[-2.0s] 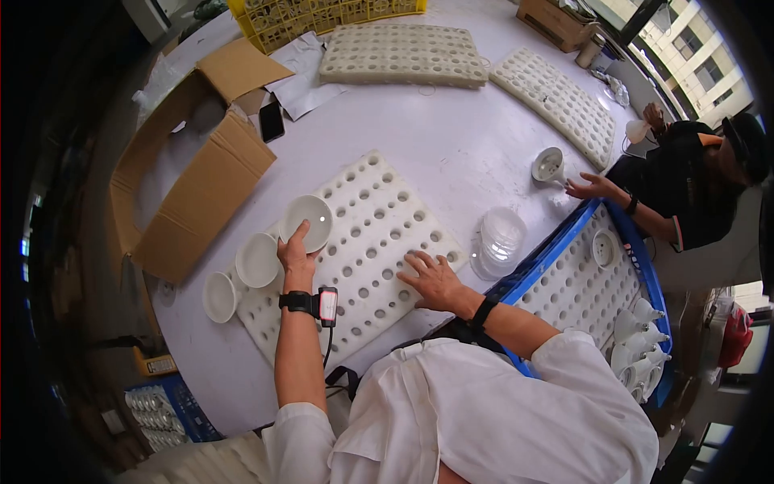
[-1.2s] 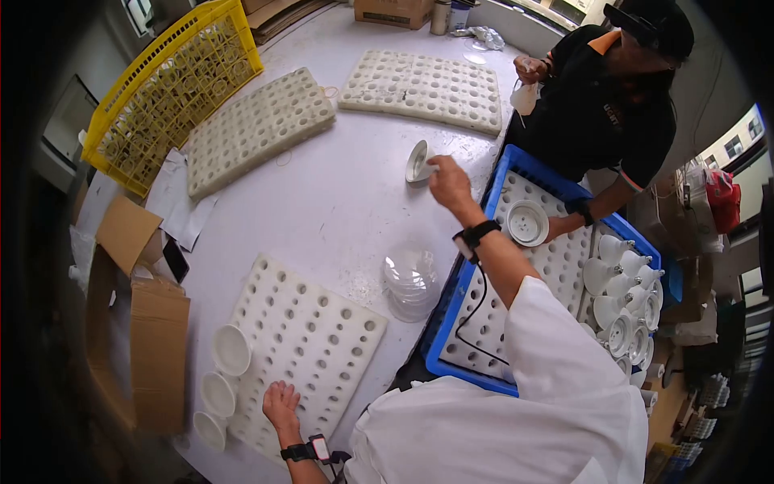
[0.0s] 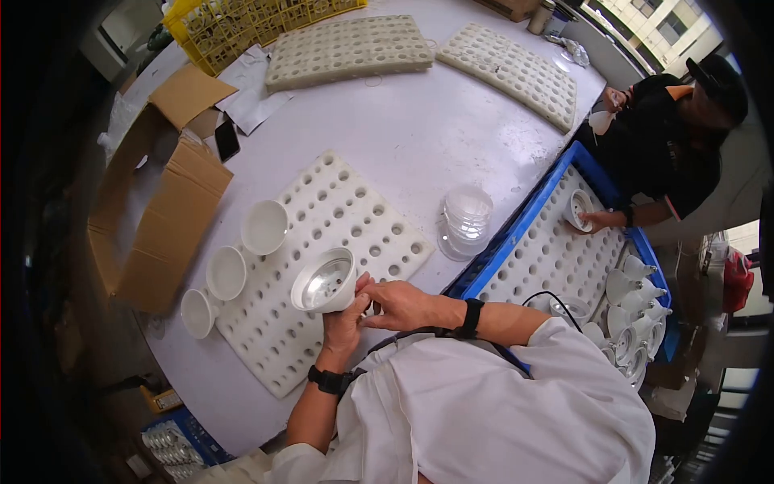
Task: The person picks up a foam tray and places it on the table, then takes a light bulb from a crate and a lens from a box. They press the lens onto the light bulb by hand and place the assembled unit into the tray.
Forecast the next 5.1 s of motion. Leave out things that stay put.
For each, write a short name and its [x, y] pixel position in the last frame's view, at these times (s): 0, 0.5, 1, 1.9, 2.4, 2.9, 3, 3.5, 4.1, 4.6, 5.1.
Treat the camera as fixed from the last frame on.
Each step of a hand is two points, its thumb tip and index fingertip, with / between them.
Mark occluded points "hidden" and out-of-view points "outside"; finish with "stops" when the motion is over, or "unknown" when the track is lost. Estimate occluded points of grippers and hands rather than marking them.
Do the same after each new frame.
white light bulb body: [325, 282] [328, 294] [349, 279] [352, 283] [355, 291] [349, 290] [346, 287] [332, 277] [337, 282] [352, 272] [359, 265]
clear round lens: [467, 208] [466, 206] [384, 238] [363, 273] [360, 287] [352, 289] [351, 288] [343, 293] [344, 295] [369, 272] [375, 271]
left hand: [364, 300]/[355, 273] [352, 312]/[341, 294] [362, 297]/[347, 279] [366, 307]/[347, 282] [351, 293]/[345, 269] [343, 308]/[315, 264] [344, 311]/[315, 264] [341, 307]/[312, 274] [337, 294]/[319, 258] [369, 300]/[332, 246] [368, 290]/[343, 249]
right hand: [367, 317]/[364, 296] [455, 210]/[472, 184] [395, 275]/[373, 211] [379, 322]/[340, 256] [384, 325]/[349, 246] [362, 304]/[354, 249] [360, 301]/[350, 248] [357, 311]/[337, 250] [356, 310]/[340, 253] [382, 275]/[352, 253] [383, 277]/[359, 249]

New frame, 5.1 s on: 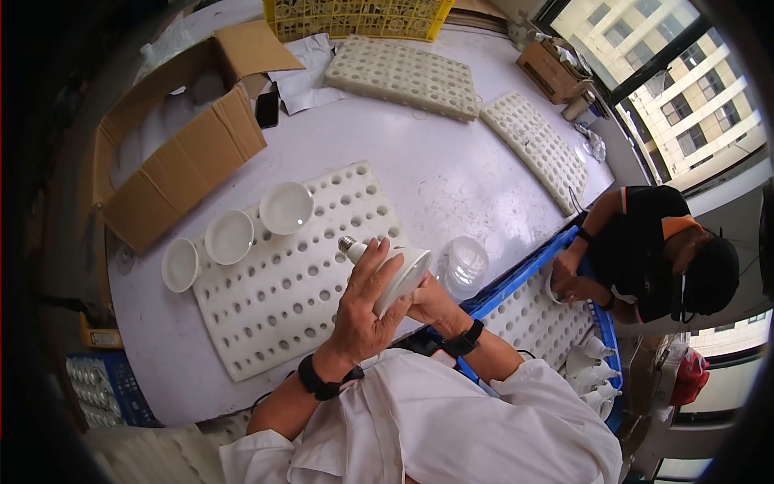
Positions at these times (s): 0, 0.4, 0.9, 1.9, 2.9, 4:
white light bulb body: [395, 273] [400, 274] [385, 294] [382, 301] [379, 290] [372, 283]
clear round lens: [406, 283] [410, 281] [400, 293] [395, 300] [392, 289] [383, 278]
left hand: [406, 296]/[397, 254] [411, 299]/[396, 251] [380, 323]/[377, 265] [370, 314]/[366, 270] [375, 307]/[370, 259] [372, 313]/[367, 295]
right hand: [408, 292]/[385, 260] [412, 291]/[392, 260] [412, 295]/[376, 276] [409, 301]/[380, 268] [391, 265]/[376, 270] [391, 270]/[369, 277]

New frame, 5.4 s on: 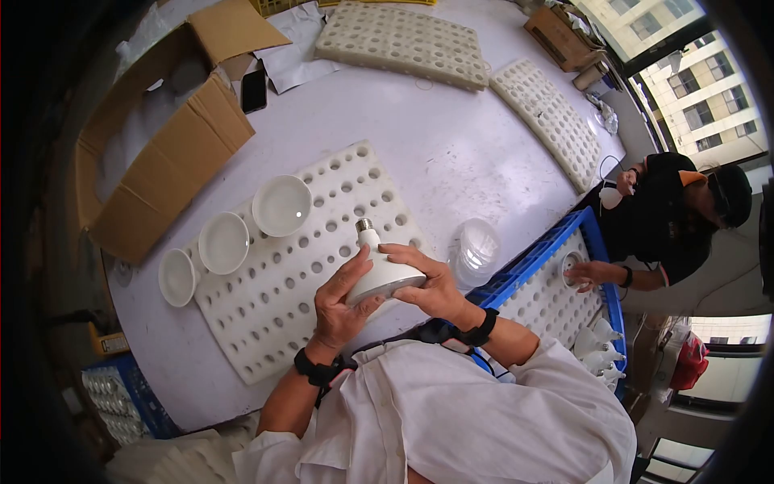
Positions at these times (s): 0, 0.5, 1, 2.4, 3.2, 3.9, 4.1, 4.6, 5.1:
white light bulb body: [381, 272] [362, 196] [345, 173] [358, 158] stops
clear round lens: [387, 287] [362, 195] [345, 173] [358, 156] stops
left hand: [383, 299]/[370, 260] [359, 218]/[351, 204] [357, 330]/[347, 286] [313, 224]/[303, 186] [308, 212]/[305, 179] [306, 213]/[305, 180] [308, 214]/[305, 179] [307, 222]/[302, 180] [316, 230]/[309, 194]
right hand: [395, 297]/[387, 254] [369, 177]/[362, 172] [348, 151]/[360, 150] [464, 291]/[474, 261] [464, 302]/[471, 280] [461, 305]/[470, 282] [463, 302]/[470, 282] [463, 302]/[466, 287] [462, 301]/[463, 289]

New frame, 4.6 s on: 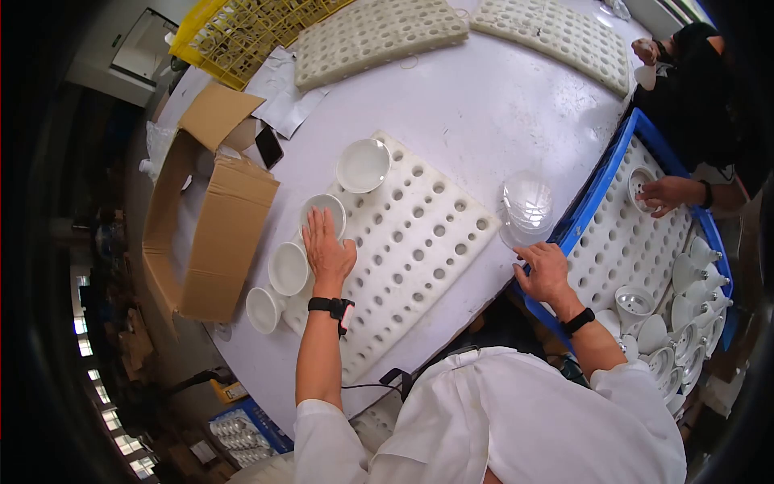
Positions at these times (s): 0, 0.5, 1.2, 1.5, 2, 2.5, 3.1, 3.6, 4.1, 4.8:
right hand: [519, 268]/[517, 250] [518, 266]/[517, 253] [496, 287]/[490, 270] [496, 286]/[494, 270] [498, 290]/[498, 275] [497, 289]/[497, 277] [493, 294]/[494, 283] [508, 254]/[506, 246] [486, 270]/[480, 262] [468, 275]/[462, 267]

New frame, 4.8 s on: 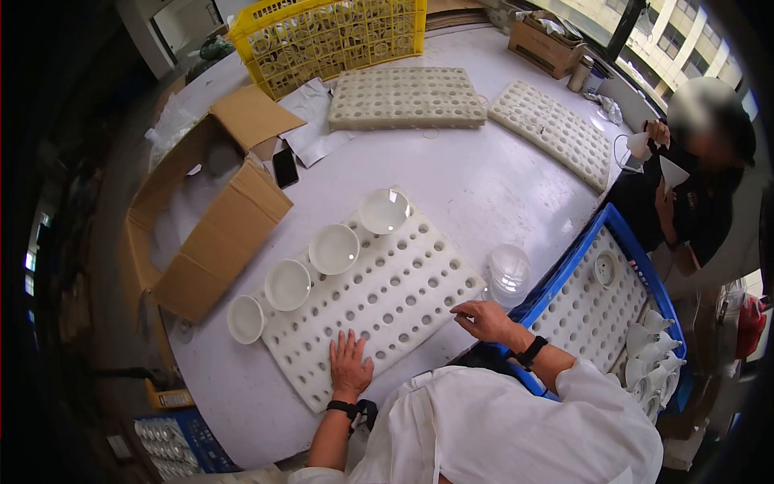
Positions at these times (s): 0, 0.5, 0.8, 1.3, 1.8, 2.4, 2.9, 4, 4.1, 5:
white light bulb body: [672, 173] [672, 173] [672, 173] [672, 173] [672, 173] [672, 173] [672, 173] [672, 173] [672, 173] [521, 207]
left hand: [368, 360]/[362, 338] [368, 359]/[362, 338] [382, 350]/[379, 332] [459, 349]/[451, 309] [450, 341]/[450, 314] [360, 356]/[361, 347] [369, 347]/[365, 342] [377, 377]/[352, 332] [372, 375]/[353, 331] [359, 365]/[358, 361]
right hand: [459, 320]/[454, 313] [456, 311]/[457, 305] [445, 307]/[440, 289] [459, 276]/[424, 255] [424, 315]/[423, 270] [478, 299]/[475, 279] [484, 290]/[484, 275] [512, 256]/[471, 245] [496, 263]/[461, 250] [527, 225]/[536, 219]

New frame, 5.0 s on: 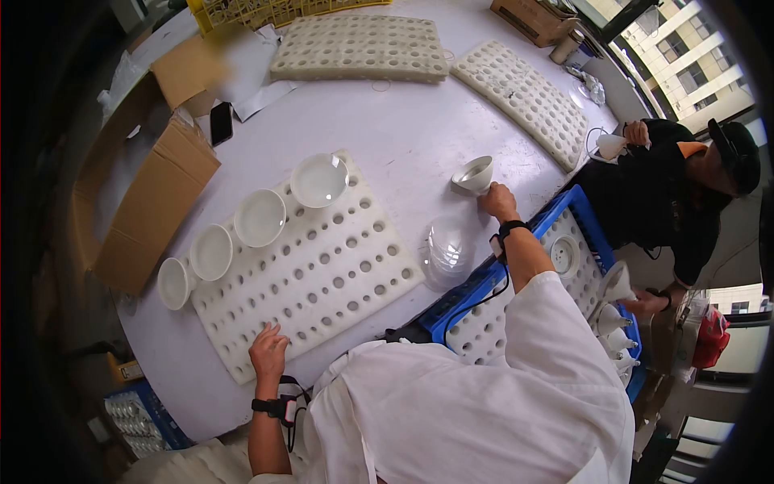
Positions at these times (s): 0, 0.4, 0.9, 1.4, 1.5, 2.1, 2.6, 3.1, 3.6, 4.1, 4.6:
white light bulb body: [474, 177] [322, 312] [269, 370] [247, 374] [248, 370] [255, 363] [252, 394] [274, 382] [262, 384] [261, 376] [269, 374]
clear round lens: [450, 241] [450, 241] [450, 241] [447, 239] [449, 239] [423, 252] [393, 291] [325, 336] [321, 332] [324, 323] [325, 330]
left hand: [284, 343]/[283, 338] [338, 320]/[331, 305] [322, 338]/[317, 320] [306, 341]/[292, 322] [304, 340]/[289, 321] [300, 347]/[283, 327] [304, 347]/[294, 326] [317, 347]/[304, 323] [318, 349]/[306, 328] [323, 350]/[308, 324] [330, 355]/[295, 304]
right hand: [479, 197]/[491, 191] [348, 307]/[348, 286] [433, 245]/[451, 216] [435, 246]/[458, 203] [435, 244]/[460, 203] [409, 279]/[447, 203] [458, 284]/[363, 244] [343, 387]/[305, 301] [334, 388]/[302, 301] [329, 369]/[306, 297] [337, 360]/[307, 309]

